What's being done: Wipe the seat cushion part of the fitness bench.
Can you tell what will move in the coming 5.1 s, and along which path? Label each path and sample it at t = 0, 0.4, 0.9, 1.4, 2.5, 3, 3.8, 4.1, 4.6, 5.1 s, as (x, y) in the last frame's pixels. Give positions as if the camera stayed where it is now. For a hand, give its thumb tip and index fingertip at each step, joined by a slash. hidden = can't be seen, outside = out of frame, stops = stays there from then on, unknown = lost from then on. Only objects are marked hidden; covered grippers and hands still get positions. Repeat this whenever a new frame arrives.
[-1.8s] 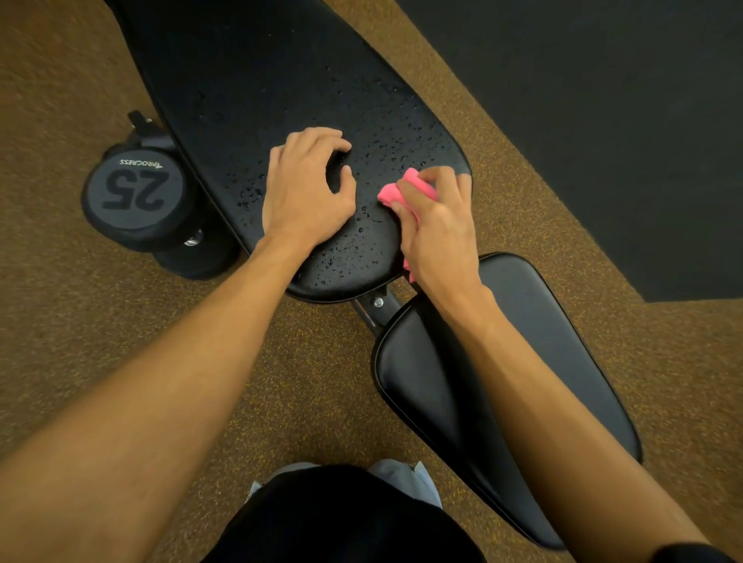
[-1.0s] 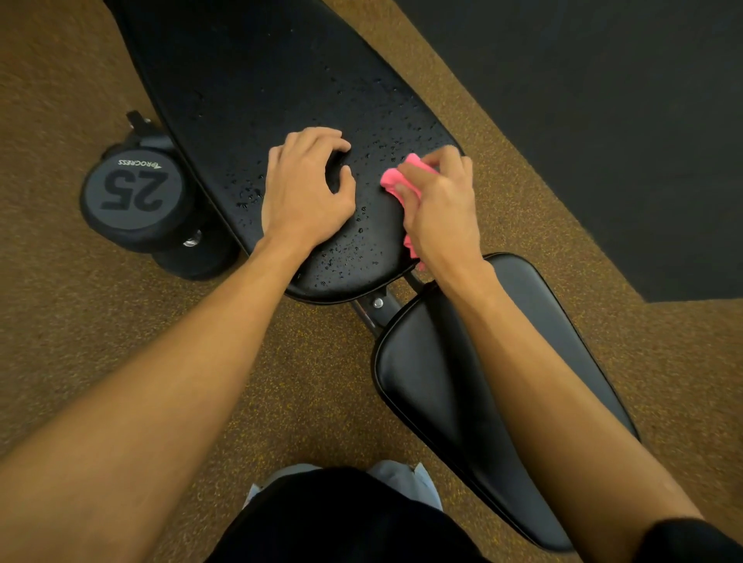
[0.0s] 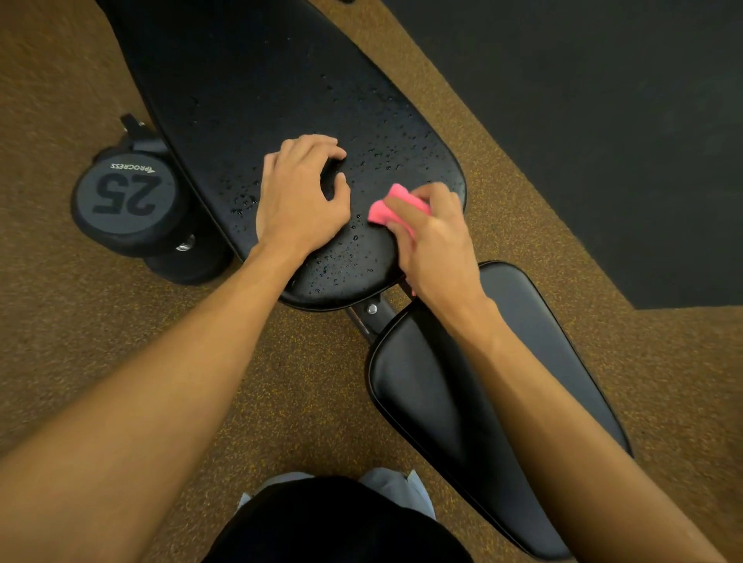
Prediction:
pink cloth: (401, 211) (428, 216) (462, 201) (457, 184) (441, 158) (412, 147) (405, 139) (418, 134) (390, 177) (397, 192)
right hand: (391, 214)/(386, 207) (419, 213)/(412, 207) (451, 189)/(450, 186) (449, 171)/(444, 171) (428, 148)/(432, 151) (398, 144)/(400, 142) (391, 136)/(393, 133) (407, 124)/(405, 123) (374, 175)/(374, 168) (379, 183)/(381, 176)

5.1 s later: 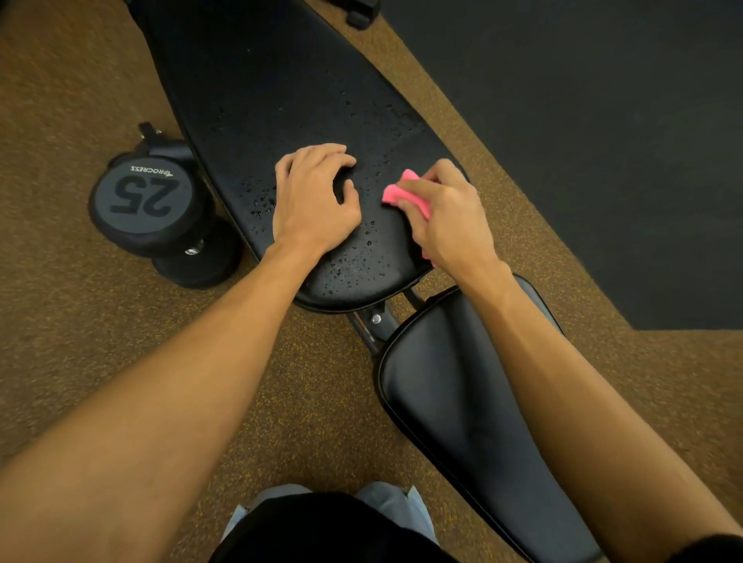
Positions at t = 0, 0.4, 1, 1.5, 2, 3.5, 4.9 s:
pink cloth: (411, 201) (417, 215) (409, 195) (385, 217) (401, 249) (426, 275) (372, 260)
left hand: (349, 183)/(351, 163) (308, 173)/(307, 149) (305, 175)/(304, 152) (303, 173)/(302, 151) stops
right hand: (395, 192)/(396, 186) (398, 211)/(397, 201) (397, 186)/(392, 181) (372, 213)/(369, 207) (384, 242)/(384, 230) (413, 276)/(412, 260) (355, 256)/(353, 242)

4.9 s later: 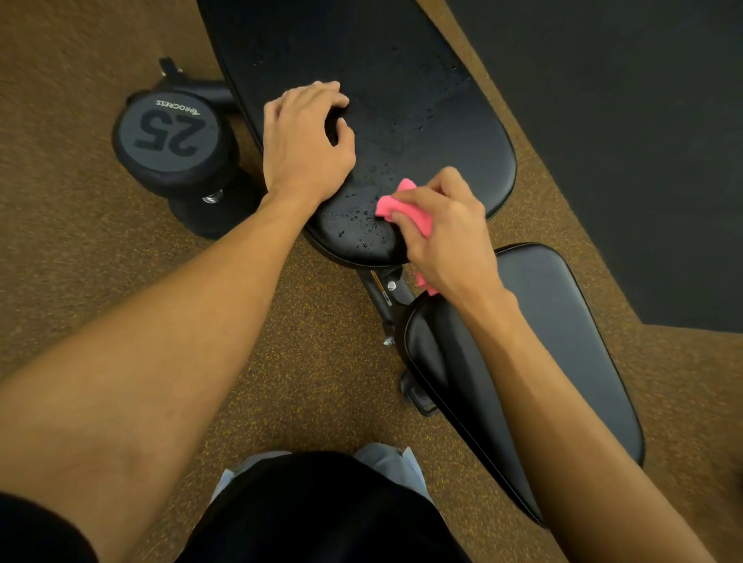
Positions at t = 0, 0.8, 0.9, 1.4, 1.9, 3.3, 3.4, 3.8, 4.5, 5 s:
pink cloth: (410, 216) (404, 197) (417, 182) (398, 164) (387, 189) (389, 182) (370, 187) (381, 218) (400, 228) (403, 267)
left hand: (339, 120)/(341, 98) (337, 121)/(340, 101) (337, 119)/(341, 100) (335, 121)/(342, 101) (333, 127)/(340, 103) (319, 124)/(327, 108) (320, 126)/(327, 110) (320, 125)/(327, 110) (317, 125)/(326, 108) (316, 130)/(326, 110)
right hand: (394, 210)/(392, 196) (388, 190)/(385, 177) (409, 168)/(410, 157) (386, 155)/(391, 143) (369, 181)/(366, 172) (376, 171)/(380, 155) (355, 180)/(354, 170) (363, 213)/(364, 197) (385, 225)/(392, 207) (388, 263)/(386, 252)

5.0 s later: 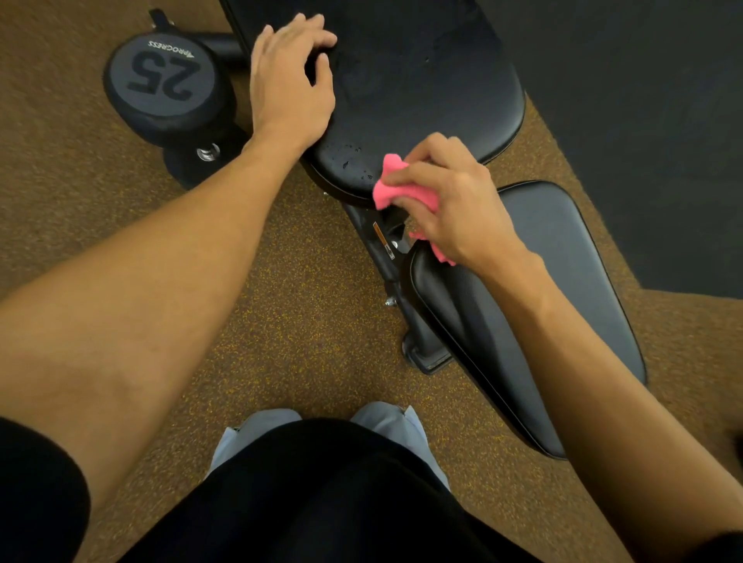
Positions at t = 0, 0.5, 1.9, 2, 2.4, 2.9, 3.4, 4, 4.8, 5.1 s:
pink cloth: (409, 196) (430, 193) (363, 149) (349, 171) (339, 152) (332, 151) (327, 150) (382, 150) (385, 135) (363, 131)
left hand: (317, 56)/(328, 36) (318, 56)/(327, 38) (311, 65)/(314, 50) (310, 65)/(315, 52) (306, 65)/(313, 49) (304, 65)/(311, 50) (295, 63)/(308, 49) (320, 53)/(329, 39) (400, 132)/(391, 93) (372, 137)/(369, 104)
right hand: (394, 192)/(392, 183) (418, 187)/(413, 173) (355, 149)/(349, 137) (339, 172)/(332, 166) (326, 156)/(320, 152) (319, 154)/(312, 147) (311, 156)/(303, 150) (401, 119)/(405, 105) (459, 118)/(450, 99) (433, 92)/(433, 76)

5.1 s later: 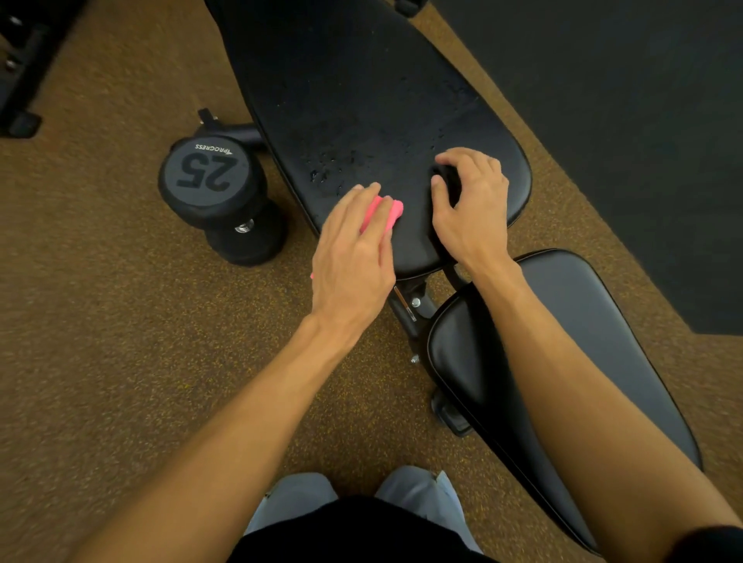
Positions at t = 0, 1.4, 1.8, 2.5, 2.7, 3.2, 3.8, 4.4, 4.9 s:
pink cloth: (376, 221) (315, 193) (312, 195) (405, 264) (375, 253) (337, 225) (300, 189) (291, 193) (299, 175)
left hand: (384, 226)/(380, 197) (332, 188)/(333, 166) (323, 183)/(320, 169) (421, 264)/(423, 240) (385, 250)/(384, 227) (325, 227)/(324, 204) (288, 163)/(276, 144) (263, 166)/(279, 161) (293, 148)/(284, 126)

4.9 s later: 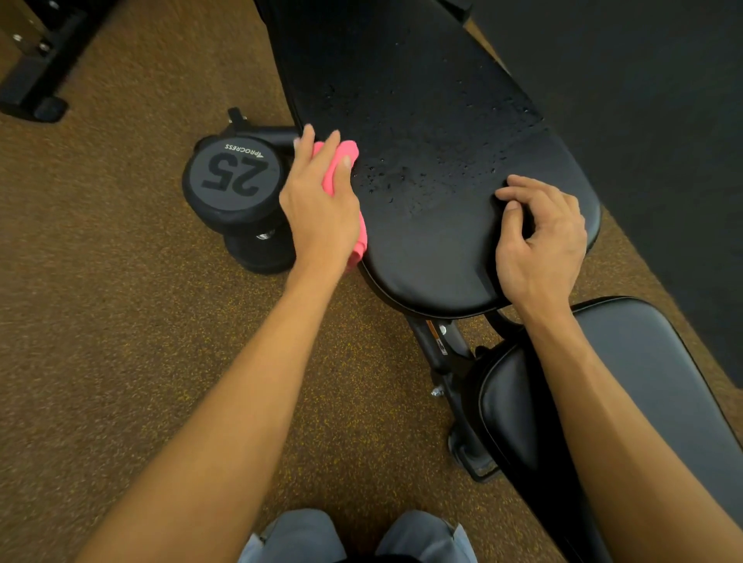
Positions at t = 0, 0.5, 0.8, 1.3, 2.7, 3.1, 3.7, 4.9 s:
pink cloth: (341, 188) (339, 178) (344, 196) (370, 188) (386, 213) (393, 201) (383, 166) (417, 185)
left hand: (340, 159)/(331, 134) (347, 153)/(350, 129) (349, 176)/(355, 154) (376, 185)/(386, 165) (397, 224)/(416, 208) (406, 214)/(425, 196) (404, 171)/(412, 159) (416, 198)/(449, 184)
right hand: (519, 203)/(502, 193) (518, 204)/(501, 193) (519, 205)/(502, 195) (520, 208)/(503, 196) (527, 201)/(525, 176) (533, 200)/(528, 176) stops

